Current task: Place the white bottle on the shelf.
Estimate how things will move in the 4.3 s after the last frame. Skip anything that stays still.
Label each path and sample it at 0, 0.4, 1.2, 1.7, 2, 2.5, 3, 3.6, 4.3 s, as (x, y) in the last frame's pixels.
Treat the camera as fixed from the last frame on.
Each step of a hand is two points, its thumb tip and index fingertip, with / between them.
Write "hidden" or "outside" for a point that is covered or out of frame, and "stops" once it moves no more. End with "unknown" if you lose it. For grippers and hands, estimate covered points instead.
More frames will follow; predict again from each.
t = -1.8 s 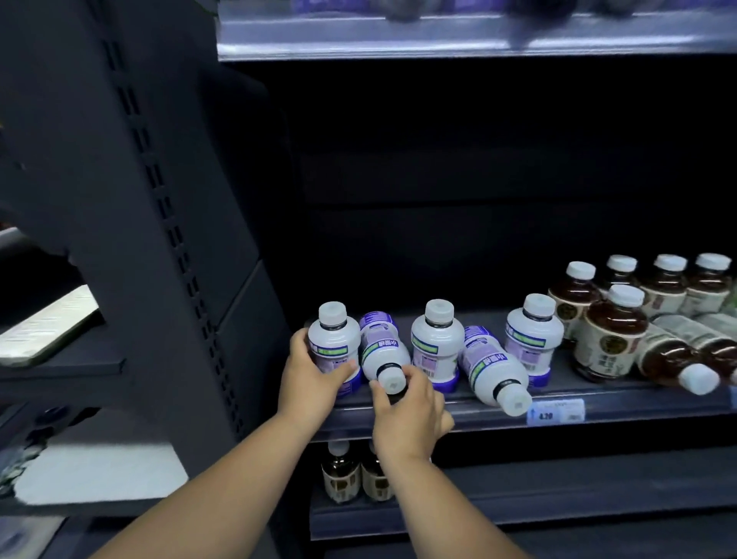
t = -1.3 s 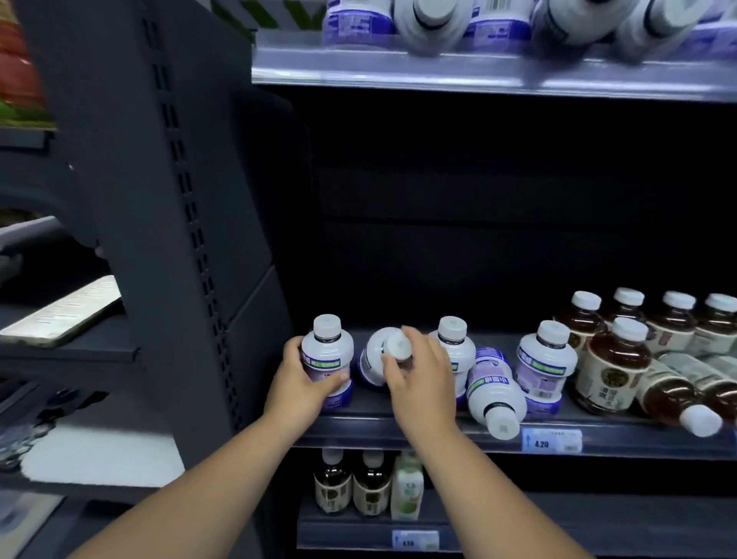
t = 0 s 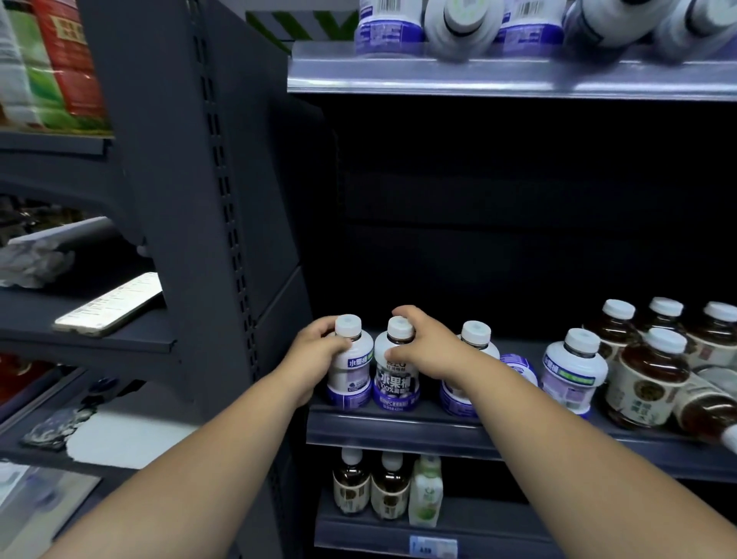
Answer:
white bottle with purple base: (472, 367) (472, 367) (472, 367) (475, 370) (465, 370) (454, 369) stops
white bottle with purple base: (518, 370) (518, 370) (518, 370) (518, 370) (518, 370) (518, 370) (518, 370) (537, 394) (527, 376)
left hand: (351, 343)/(355, 323) (360, 342)/(350, 324) (364, 336)/(346, 316) (407, 346)/(417, 316) (407, 345)/(412, 318) (408, 344)/(411, 320) (459, 343)/(450, 312) (467, 339)/(465, 323) (467, 345)/(465, 335)
right hand: (387, 353)/(391, 313) (389, 355)/(389, 307) (388, 354)/(386, 310) (475, 362)/(458, 322) (446, 358)/(455, 330) (445, 361)/(444, 333) (497, 377)/(515, 337) (507, 415)/(544, 388) (497, 363)/(494, 326)

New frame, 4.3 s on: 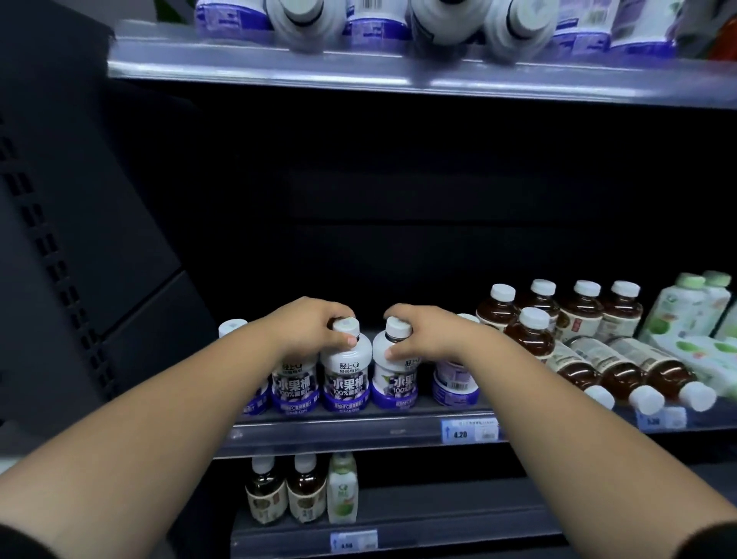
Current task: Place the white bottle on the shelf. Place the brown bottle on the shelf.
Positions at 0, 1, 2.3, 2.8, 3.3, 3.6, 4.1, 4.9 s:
white bottle with purple base: (347, 367) (351, 351) stops
white bottle with purple base: (395, 365) (415, 367) (400, 369) (401, 335) stops
white bottle with purple base: (457, 371) (466, 362) (443, 363) (449, 376) stops
brown bottle with white cap: (530, 335) (530, 335) (530, 335) (530, 335) (519, 360) (513, 363) stops
brown bottle with white cap: (497, 311) (497, 311) (497, 311) (497, 311) (497, 311) (497, 311) (504, 316) (512, 316)
brown bottle with white cap: (540, 301) (540, 301) (540, 301) (540, 301) (540, 301) (540, 301) (545, 314) (552, 315)
left hand: (356, 340)/(356, 329) (415, 354)/(411, 318) (421, 341)/(411, 311) (522, 315)/(521, 293) (543, 336)/(543, 321) (552, 314)/(538, 298) (522, 301)/(503, 287) (515, 310)/(511, 290)
right hand: (385, 354)/(387, 318) (442, 345)/(452, 317) (448, 349)/(444, 301) (573, 306)/(558, 286) (597, 366)/(586, 343) (583, 334)/(572, 313) (530, 294)/(533, 287) (543, 296)/(533, 291)

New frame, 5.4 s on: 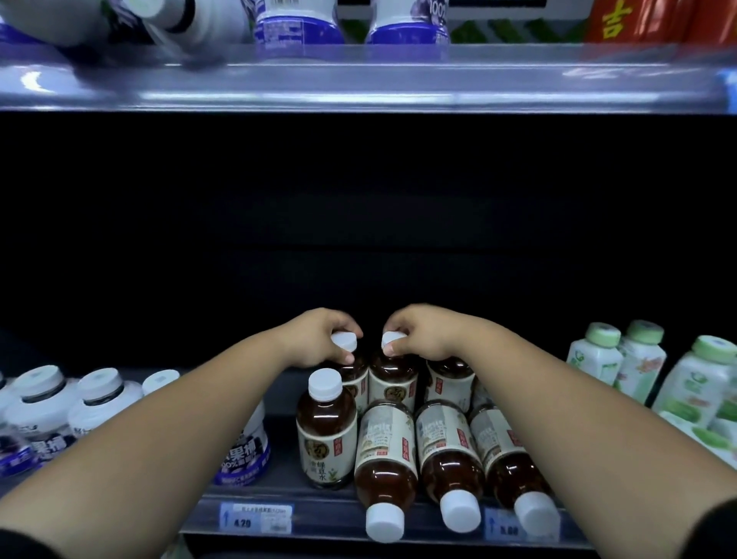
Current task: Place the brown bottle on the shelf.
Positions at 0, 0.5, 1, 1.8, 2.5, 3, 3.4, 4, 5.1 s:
brown bottle with white cap: (386, 464) (386, 464) (386, 464) (386, 464) (386, 464) (386, 464) (385, 455) (383, 455) (379, 441)
brown bottle with white cap: (449, 384) (449, 375) (445, 375) (443, 372) (443, 370) (442, 359) stops
left hand: (351, 361)/(361, 335) (393, 348)/(400, 321) (406, 350)/(414, 330) (454, 350)/(454, 325) (449, 348)/(448, 315) (369, 365)/(371, 341) (339, 433)/(335, 366) (331, 439)/(336, 375) (342, 437)/(335, 364)
right hand: (382, 351)/(383, 341) (431, 349)/(425, 321) (441, 352)/(424, 334) (504, 362)/(481, 339) (480, 348)/(476, 329) (418, 387)/(422, 354) (362, 510)/(394, 465) (361, 482)/(395, 450) (372, 392)/(371, 367)

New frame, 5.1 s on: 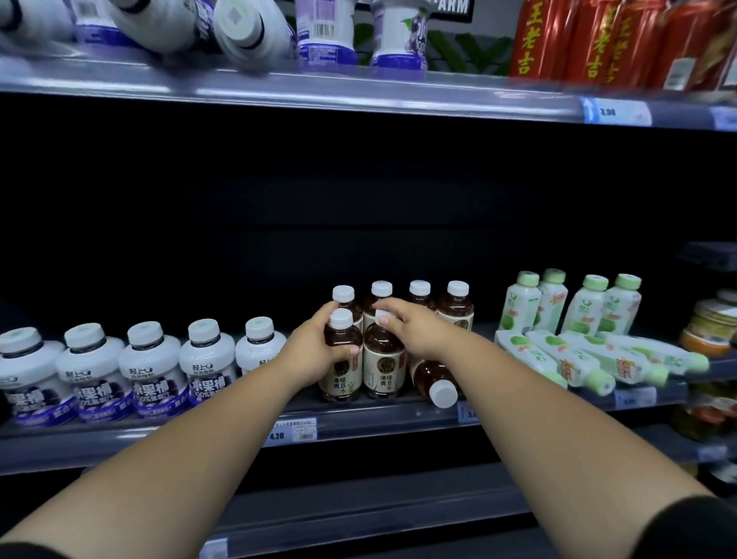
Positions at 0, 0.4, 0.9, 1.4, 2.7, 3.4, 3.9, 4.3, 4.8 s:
brown bottle with white cap: (433, 379) (433, 379) (433, 366) (443, 354) (427, 349) stops
brown bottle with white cap: (475, 368) (475, 368) (478, 365) (494, 354) (479, 350) (468, 349) (469, 350) stops
left hand: (360, 349)/(347, 302) (429, 374)/(413, 347) (461, 381)/(437, 386) (458, 323)/(443, 308) (437, 314)/(426, 299) (436, 312)/(433, 309) (437, 304)/(428, 293) (367, 287)/(363, 272) (346, 304)/(353, 292)
right hand: (379, 317)/(373, 304) (469, 350)/(475, 332) (472, 396)/(500, 380) (495, 301)/(503, 302) (481, 330)/(484, 320) (469, 311)/(465, 310) (469, 300)/(462, 306) (401, 279)/(393, 267) (375, 297)/(366, 290)

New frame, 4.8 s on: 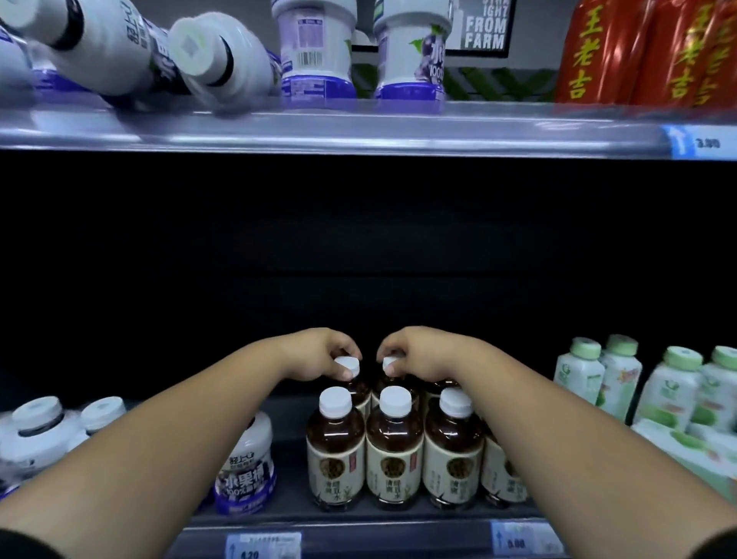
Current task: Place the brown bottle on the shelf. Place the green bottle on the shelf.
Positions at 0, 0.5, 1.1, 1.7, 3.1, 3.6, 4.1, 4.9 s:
brown bottle with white cap: (493, 381) (493, 381) (493, 380) (541, 399) stops
pale bottle with green cap: (578, 371) (578, 371) (578, 371) (578, 371) (584, 378) (582, 379) (596, 376) (596, 376)
pale bottle with green cap: (616, 377) (616, 377) (616, 377) (616, 377) (637, 377) (637, 377) (665, 383) (665, 383)
pale bottle with green cap: (669, 390) (669, 390) (669, 390) (669, 390) (669, 390) (669, 390) (669, 390) (709, 389)
left hand: (348, 377)/(359, 361) (391, 365)/(396, 341) (452, 370)/(451, 355) (515, 352)/(505, 323) (575, 352)/(548, 326) (579, 358)/(546, 336) (666, 358)/(638, 328) (698, 365)/(674, 324)
right hand: (385, 369)/(375, 359) (456, 353)/(450, 329) (482, 362)/(476, 360) (525, 366)/(517, 346) (603, 350)/(587, 331) (601, 363)/(583, 344) (696, 366)/(658, 336) (708, 359)/(681, 326)

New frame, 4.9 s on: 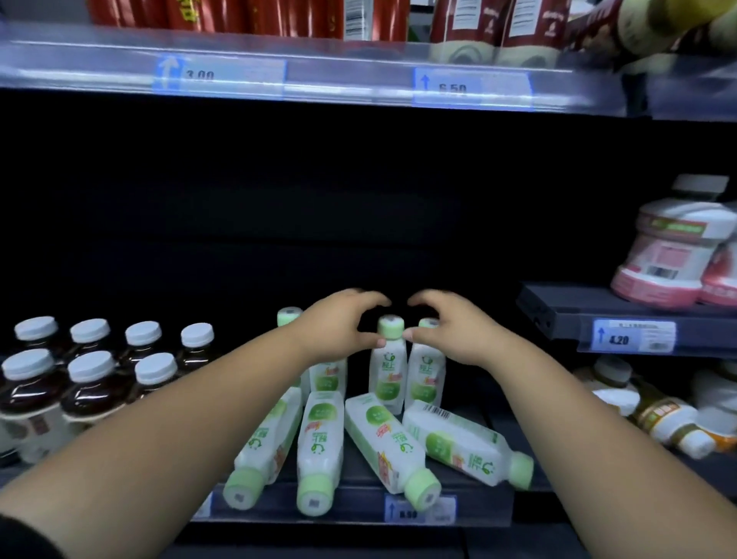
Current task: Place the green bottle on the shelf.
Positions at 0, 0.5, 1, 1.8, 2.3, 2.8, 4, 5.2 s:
pale bottle with green cap: (265, 445) (265, 445) (265, 443) (242, 423) (260, 421) stops
pale bottle with green cap: (320, 447) (320, 447) (320, 449) (306, 428) (308, 421) stops
left hand: (387, 340)/(390, 297) (276, 442)/(261, 414) (261, 488)/(227, 488) (237, 399)/(226, 371) (257, 380)/(269, 353) (261, 364)/(274, 338) (280, 309)/(281, 290) (427, 473)/(432, 481)
right hand: (404, 334)/(407, 300) (325, 470)/(342, 450) (281, 492)/(321, 505) (308, 415)/(312, 379) (302, 380)/(290, 356) (300, 358)/(294, 346) (334, 336)/(337, 311) (484, 498)/(502, 475)

